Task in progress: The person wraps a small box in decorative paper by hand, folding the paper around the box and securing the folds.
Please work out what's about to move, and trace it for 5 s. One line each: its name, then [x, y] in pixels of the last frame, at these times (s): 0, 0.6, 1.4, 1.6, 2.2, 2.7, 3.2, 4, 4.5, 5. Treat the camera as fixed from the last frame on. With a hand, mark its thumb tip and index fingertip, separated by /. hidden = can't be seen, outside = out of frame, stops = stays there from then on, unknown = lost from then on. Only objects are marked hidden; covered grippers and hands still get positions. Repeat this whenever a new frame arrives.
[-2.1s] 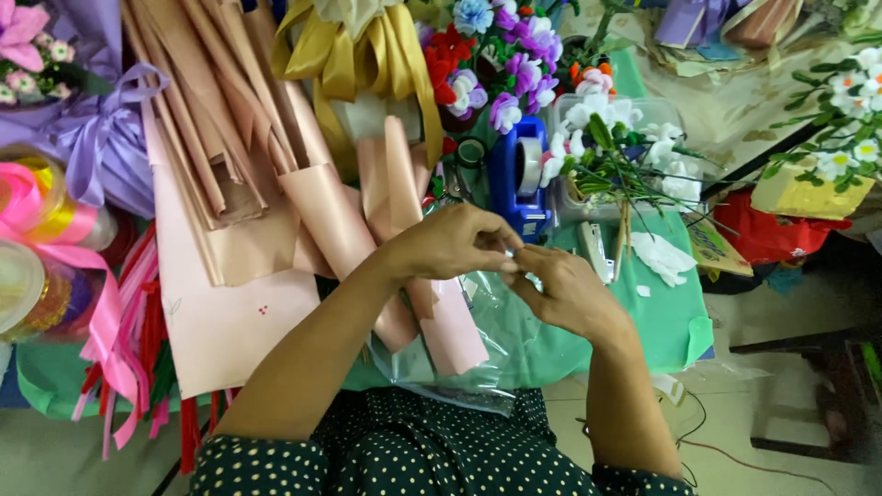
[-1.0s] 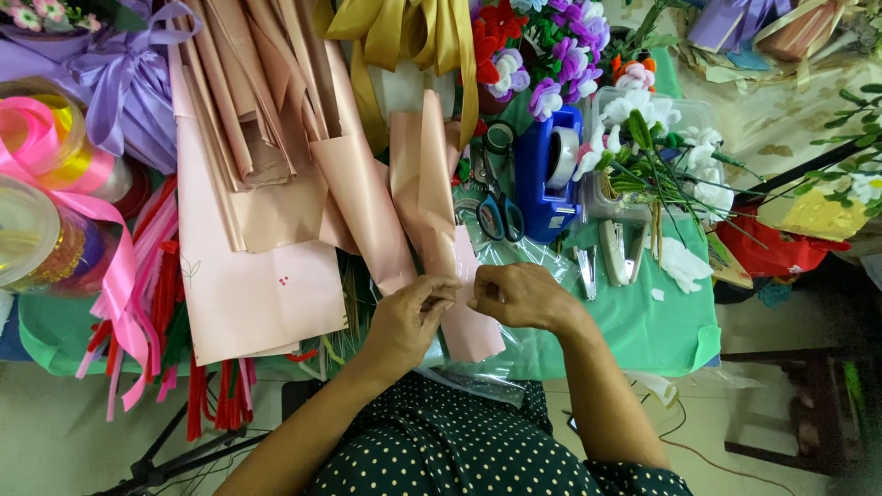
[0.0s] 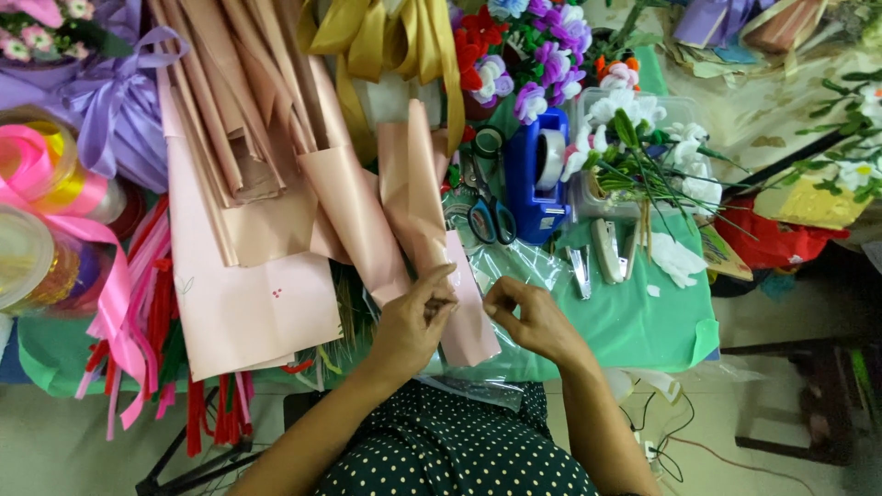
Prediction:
pink box with rose-gold paper rolls attached: [440, 254] [440, 254] [440, 254] [440, 254] [440, 254] [440, 254] [432, 284] [435, 276] [426, 285] [417, 292]
rose-gold paper cone: [356, 220] [356, 220] [356, 220] [356, 220] [356, 220] [356, 220] [352, 261] [323, 260] [315, 269] [307, 275]
left hand: [450, 305]/[452, 266] [548, 211]/[587, 160] [556, 203]/[552, 205] [556, 201]/[554, 203] [518, 211]/[524, 181] [389, 337]/[377, 303] [391, 327]/[367, 286] [381, 328]/[351, 281] [395, 330]/[363, 283] [359, 311]/[387, 290]
right hand: [486, 313]/[486, 310] [560, 238]/[557, 240] [555, 240]/[552, 243] [553, 238]/[549, 241] [555, 245]/[547, 243] [469, 295]/[471, 282] [444, 310]/[455, 275] [426, 341]/[463, 281] [420, 350]/[459, 300] [421, 353]/[451, 311]

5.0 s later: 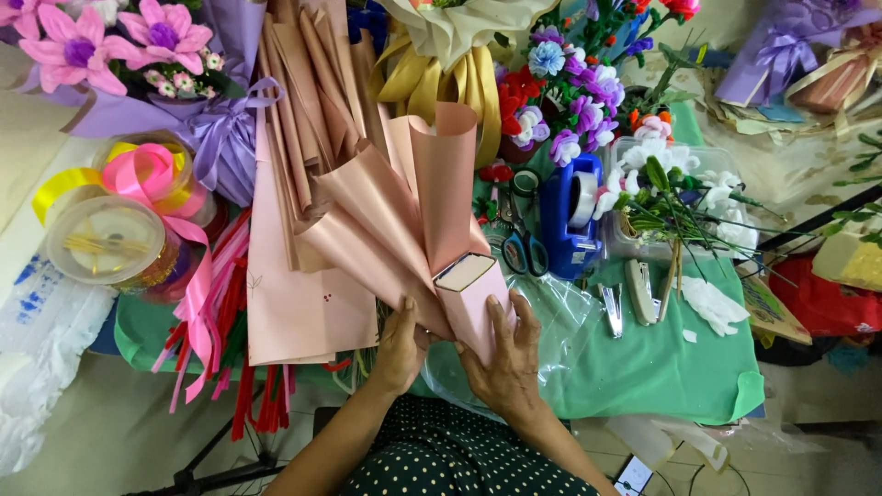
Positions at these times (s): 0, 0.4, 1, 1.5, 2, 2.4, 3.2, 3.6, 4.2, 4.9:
pink box with rose-gold paper rolls attached: [464, 276] [467, 277] [472, 280] [469, 283] [474, 304] [465, 313] [472, 306] [474, 295] [464, 268] [471, 279]
rose-gold paper cone: [369, 262] [369, 265] [371, 269] [368, 270] [373, 281] [367, 298] [383, 288] [404, 281] [375, 236] [401, 244]
left hand: [409, 299]/[434, 286] [427, 311]/[445, 326] [470, 341]/[466, 312] [472, 341]/[450, 313] [474, 365]/[463, 335] [357, 284]/[349, 242] [430, 322]/[408, 340] [479, 350]/[452, 309] [457, 304]/[433, 271] [481, 310]/[473, 312]
right hand: [462, 343]/[493, 300] [461, 344]/[491, 302] [459, 345]/[493, 310] [470, 353]/[515, 297] [489, 365]/[480, 313] [486, 370]/[474, 317] [491, 365]/[482, 315] [483, 356]/[479, 310] [458, 321]/[455, 293] [461, 326]/[475, 287]

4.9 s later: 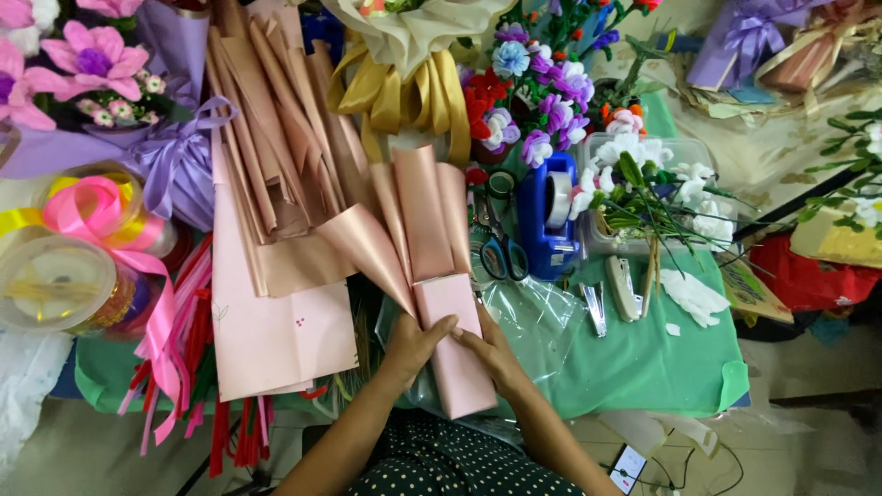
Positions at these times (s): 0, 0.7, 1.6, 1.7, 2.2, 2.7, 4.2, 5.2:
rose-gold paper cone: [372, 255] [366, 264] [369, 262] [369, 263] [349, 264] [348, 258] [387, 255] [378, 254]
left hand: [460, 316]/[453, 318] [413, 294]/[411, 259] [440, 313]/[435, 282] [441, 314]/[437, 284] [388, 295]/[414, 279] [380, 295]/[400, 275] [455, 308]/[444, 288] [445, 308]/[436, 289]
right hand: [440, 335]/[454, 292] [453, 348]/[467, 294] [450, 349]/[473, 293] [448, 350]/[473, 293] [449, 350]/[472, 294] [450, 351]/[466, 295] [456, 339]/[460, 311] [451, 338]/[456, 304]

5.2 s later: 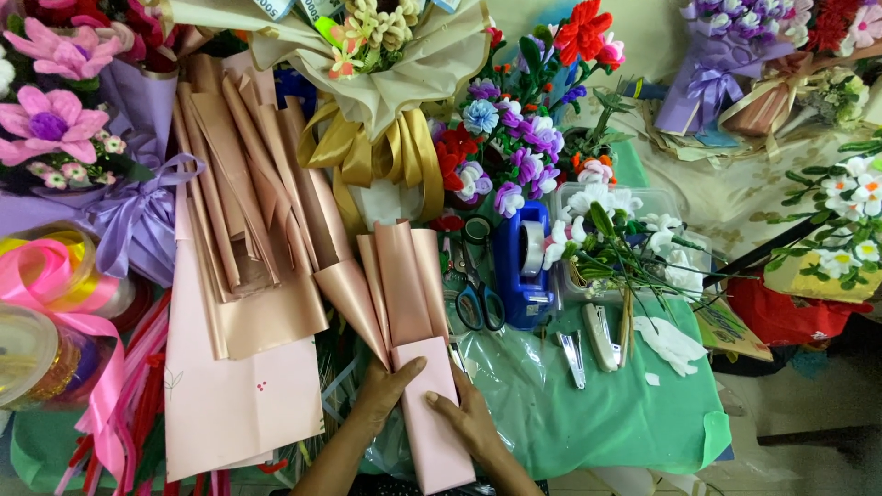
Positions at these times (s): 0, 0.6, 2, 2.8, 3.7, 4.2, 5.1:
rose-gold paper cone: [354, 303] [353, 304] [356, 305] [337, 313] [331, 306] [338, 299] [342, 307]
left hand: [423, 360]/[415, 338] [422, 359]/[416, 339] [426, 361]/[419, 341] [365, 326]/[369, 295] [434, 386]/[428, 352] [435, 376]/[417, 337] [439, 389]/[423, 353]
right hand: [429, 393]/[435, 353] [428, 392]/[435, 353] [430, 392]/[439, 351] [432, 413]/[454, 351] [432, 405]/[451, 343] [434, 399]/[449, 341] [436, 410]/[453, 355]

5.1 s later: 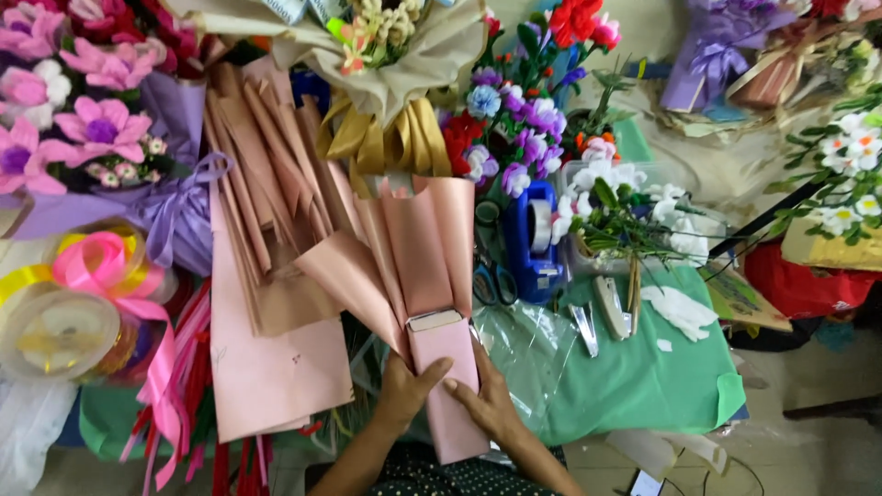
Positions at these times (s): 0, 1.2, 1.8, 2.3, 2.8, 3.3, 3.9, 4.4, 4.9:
pink box with rose-gold paper rolls attached: [437, 325] [435, 337] [431, 343] [431, 344] [439, 336] [463, 329] [457, 323] [442, 321] [424, 322]
rose-gold paper cone: [354, 287] [349, 298] [342, 303] [340, 306] [363, 290] [392, 278] [395, 268] [380, 268] [362, 275]
left hand: [450, 360]/[433, 328] [404, 340]/[419, 327] [421, 354]/[409, 310] [444, 381]/[435, 345] [453, 366]/[441, 330] [473, 365]/[466, 337] [469, 345]/[457, 320] [455, 336]/[450, 326] [436, 333]/[432, 325]
right hand: [447, 379]/[462, 329] [449, 400]/[467, 334] [445, 403]/[467, 338] [447, 402]/[465, 339] [450, 389]/[468, 335] [470, 386]/[482, 342] [463, 372]/[485, 324] [448, 365]/[466, 319] [439, 359]/[453, 325]

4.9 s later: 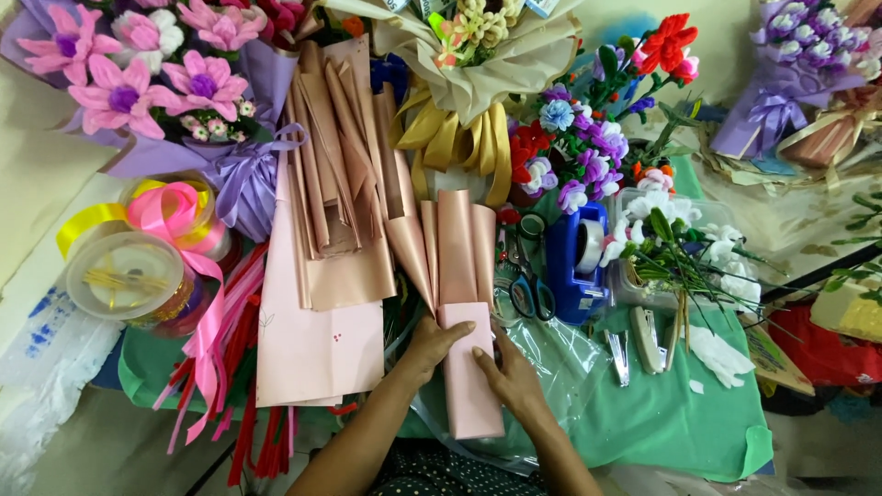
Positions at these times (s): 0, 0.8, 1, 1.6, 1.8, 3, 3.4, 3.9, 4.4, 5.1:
pink box with rose-gold paper rolls attached: [463, 313] [462, 336] [452, 339] [462, 306] [470, 309] [503, 319] [546, 248] stops
rose-gold paper cone: [412, 258] [420, 242] [416, 235] [418, 256] [419, 259] [424, 262] [437, 263] stops
folded rose-gold paper sheet: hidden [354, 147] [355, 145] [415, 151] [462, 191] [585, 310] [600, 306] [506, 323] [511, 321] [532, 351]
left hand: [475, 324]/[469, 318] [470, 320]/[447, 308] [476, 321]/[453, 308] [480, 326]/[466, 318] [481, 328]/[471, 330] [488, 332]/[414, 292] [507, 349]/[453, 305] [485, 319]/[487, 325] [495, 340]/[492, 340] [511, 336]/[505, 344]
right hand: [476, 349]/[489, 321] [328, 249]/[339, 211] [320, 244]/[341, 203] [542, 185]/[507, 167] [606, 221]/[568, 192] [634, 372]/[668, 350] [647, 385]/[687, 363] [578, 422]/[610, 401] [506, 413]/[540, 324] [544, 349]/[547, 363]

